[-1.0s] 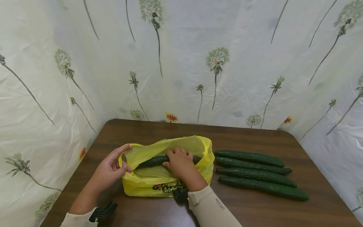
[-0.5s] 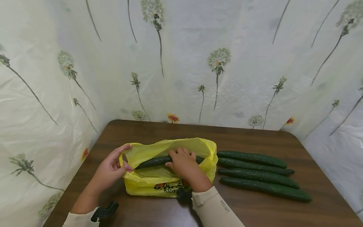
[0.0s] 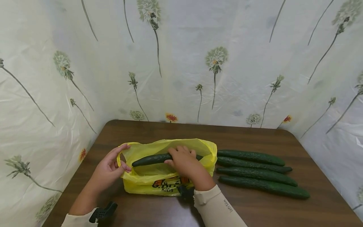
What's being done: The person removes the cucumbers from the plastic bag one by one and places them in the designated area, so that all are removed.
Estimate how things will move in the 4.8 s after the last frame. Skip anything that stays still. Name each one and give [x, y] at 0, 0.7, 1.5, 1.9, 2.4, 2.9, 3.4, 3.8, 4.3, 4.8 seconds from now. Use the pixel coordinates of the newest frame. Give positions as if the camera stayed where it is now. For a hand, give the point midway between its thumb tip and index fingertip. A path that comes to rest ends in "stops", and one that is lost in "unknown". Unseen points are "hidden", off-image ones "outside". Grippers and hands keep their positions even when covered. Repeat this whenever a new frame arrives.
long dark green cucumber: [167, 158] [165, 156] [165, 154] [169, 156] [168, 160] [173, 169] [181, 186] [192, 193] [206, 201] [226, 203]
right hand: [173, 156] [171, 155] [170, 152] [174, 156] [175, 159] [180, 169] [187, 186] [196, 193] [207, 201] [224, 201]

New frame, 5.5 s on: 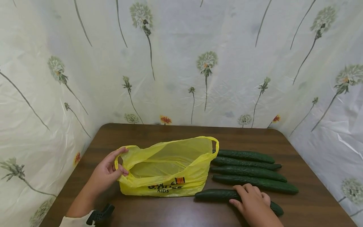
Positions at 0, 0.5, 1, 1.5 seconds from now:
long dark green cucumber: [239, 196] [249, 191] [252, 191] [252, 190]
right hand: [234, 192] [243, 189] [248, 188] [249, 186]

